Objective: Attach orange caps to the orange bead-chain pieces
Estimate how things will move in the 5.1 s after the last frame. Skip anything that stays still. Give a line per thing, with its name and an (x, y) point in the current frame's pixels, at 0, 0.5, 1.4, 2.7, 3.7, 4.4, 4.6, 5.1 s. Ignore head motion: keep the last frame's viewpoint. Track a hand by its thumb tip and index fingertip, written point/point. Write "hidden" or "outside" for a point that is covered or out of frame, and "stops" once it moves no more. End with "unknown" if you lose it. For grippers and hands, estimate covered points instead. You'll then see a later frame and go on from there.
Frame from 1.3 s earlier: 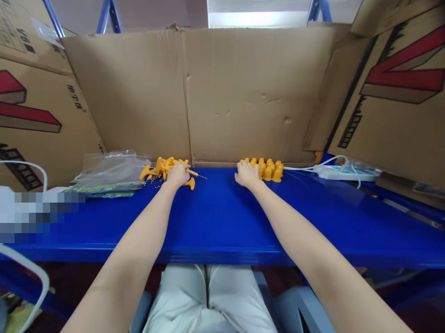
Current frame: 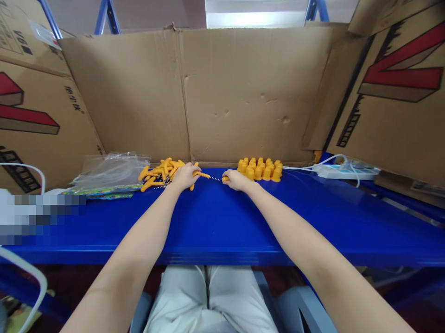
left hand: (198, 174)/(200, 171) (205, 178)/(205, 172) (202, 181)/(203, 178) (204, 181)/(204, 179) (208, 181)/(203, 179) stops
right hand: (224, 182)/(221, 178) (220, 180)/(217, 176) (221, 177)/(222, 175) (223, 168)/(226, 183) (221, 171)/(224, 179) (222, 169)/(226, 182) (222, 169)/(225, 182) (221, 179)/(223, 180)

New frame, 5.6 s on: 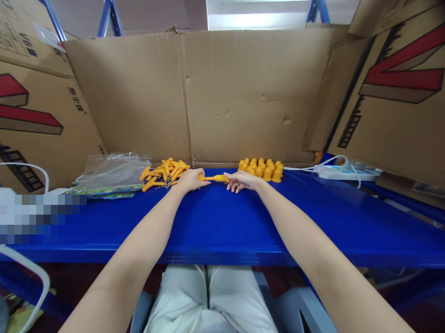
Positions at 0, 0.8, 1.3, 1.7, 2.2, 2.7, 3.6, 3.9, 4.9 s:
orange T-handle piece with metal spiral: (206, 179) (206, 178) (206, 178) (206, 177) (205, 175) (210, 173) (234, 167) stops
orange plastic cap: hidden hidden hidden hidden (251, 176) (251, 176) (266, 180) (266, 180) hidden
left hand: (211, 182)/(203, 179) (210, 183)/(203, 179) (210, 183)/(203, 179) (211, 182)/(205, 176) (209, 176)/(205, 156) (203, 175)/(203, 159) (204, 177)/(203, 160) (204, 177)/(203, 160) (191, 186)/(189, 180)
right hand: (221, 173)/(225, 183) (223, 172)/(224, 185) (223, 172)/(223, 185) (224, 171)/(222, 181) (214, 182)/(210, 176) (220, 183)/(214, 174) (240, 173)/(238, 171) (241, 173)/(238, 171) unknown

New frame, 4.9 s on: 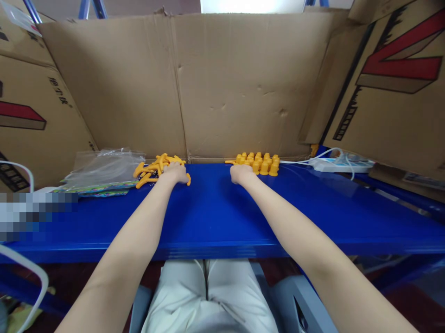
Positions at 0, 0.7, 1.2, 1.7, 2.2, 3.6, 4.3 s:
orange T-handle piece with metal spiral: (186, 178) (184, 154) (192, 164) (194, 165) (195, 164) (205, 176) (205, 175)
left hand: (186, 182)/(184, 176) (184, 159)/(183, 157) (192, 161)/(194, 157) (193, 163)/(195, 159) (193, 163)/(195, 158) (200, 181)/(203, 177) (200, 181)/(202, 179)

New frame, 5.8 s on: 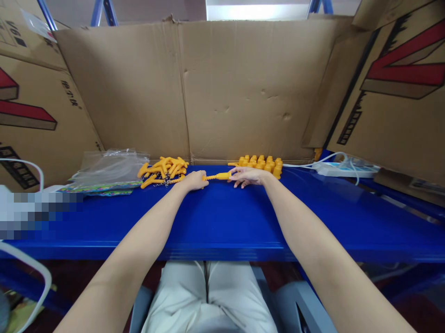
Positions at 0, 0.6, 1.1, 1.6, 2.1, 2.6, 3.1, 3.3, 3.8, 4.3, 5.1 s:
right hand: (227, 179)/(228, 174) (226, 166)/(228, 182) (226, 178)/(228, 175) (226, 177)/(228, 176) (224, 168)/(228, 180) (224, 177)/(228, 177) (223, 172)/(228, 180) (224, 168)/(227, 181) (225, 169)/(227, 182) stops

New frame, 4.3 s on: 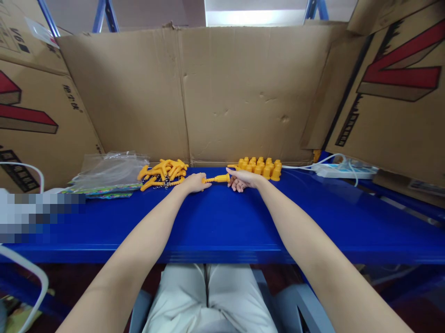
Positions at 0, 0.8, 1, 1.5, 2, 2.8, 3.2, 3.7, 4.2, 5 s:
orange T-handle piece with metal spiral: (207, 180) (208, 180) (208, 180) (207, 180) (208, 172) (231, 165) stops
orange plastic cap: (222, 179) (222, 179) (222, 179) (222, 179) (224, 170) (233, 170) (233, 170) (237, 170) stops
orange plastic cap: hidden hidden hidden hidden hidden hidden hidden (249, 172) (241, 173) (227, 175)
left hand: (210, 184)/(205, 184) (211, 185)/(206, 184) (210, 185)/(206, 184) (210, 185)/(205, 184) (207, 179)/(206, 164) (206, 178)/(205, 167) (207, 179)/(206, 169) (206, 179)/(206, 174) (181, 185)/(183, 178) (183, 171)/(180, 158)
right hand: (225, 167)/(227, 183) (226, 168)/(227, 180) (226, 168)/(227, 179) (223, 175)/(224, 179) (228, 168)/(228, 167) (234, 175)/(227, 169) (233, 173)/(228, 165) (249, 165)/(247, 165) unknown

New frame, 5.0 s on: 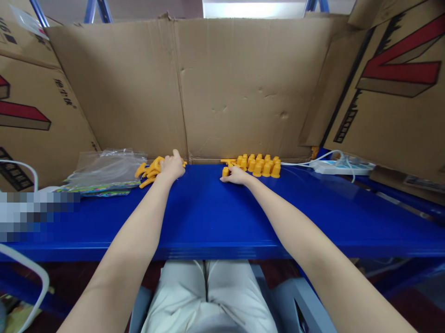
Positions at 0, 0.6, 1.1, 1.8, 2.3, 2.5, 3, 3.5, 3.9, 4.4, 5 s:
orange T-handle piece with metal spiral: (184, 164) (189, 166) (190, 169) (192, 171) (199, 174) (203, 174) (206, 176) stops
orange plastic cap: (225, 172) (214, 177) (215, 176) (217, 176) stops
left hand: (181, 168)/(178, 155) (189, 163)/(186, 159) (189, 166)/(189, 162) (190, 167)/(190, 163) (199, 171)/(199, 165) (203, 181)/(199, 162) (201, 181)/(203, 179) (201, 181)/(203, 178) (202, 182)/(203, 180) (204, 181)/(203, 180) (207, 182)/(202, 180)
right hand: (221, 179)/(225, 178) (217, 180)/(214, 178) (216, 181)/(214, 177) (219, 180)/(217, 176) (218, 180)/(215, 176) (220, 180)/(216, 175) (221, 181)/(217, 171) (220, 168)/(226, 181) (221, 164)/(224, 181) (220, 172)/(224, 176) (220, 174)/(222, 176)

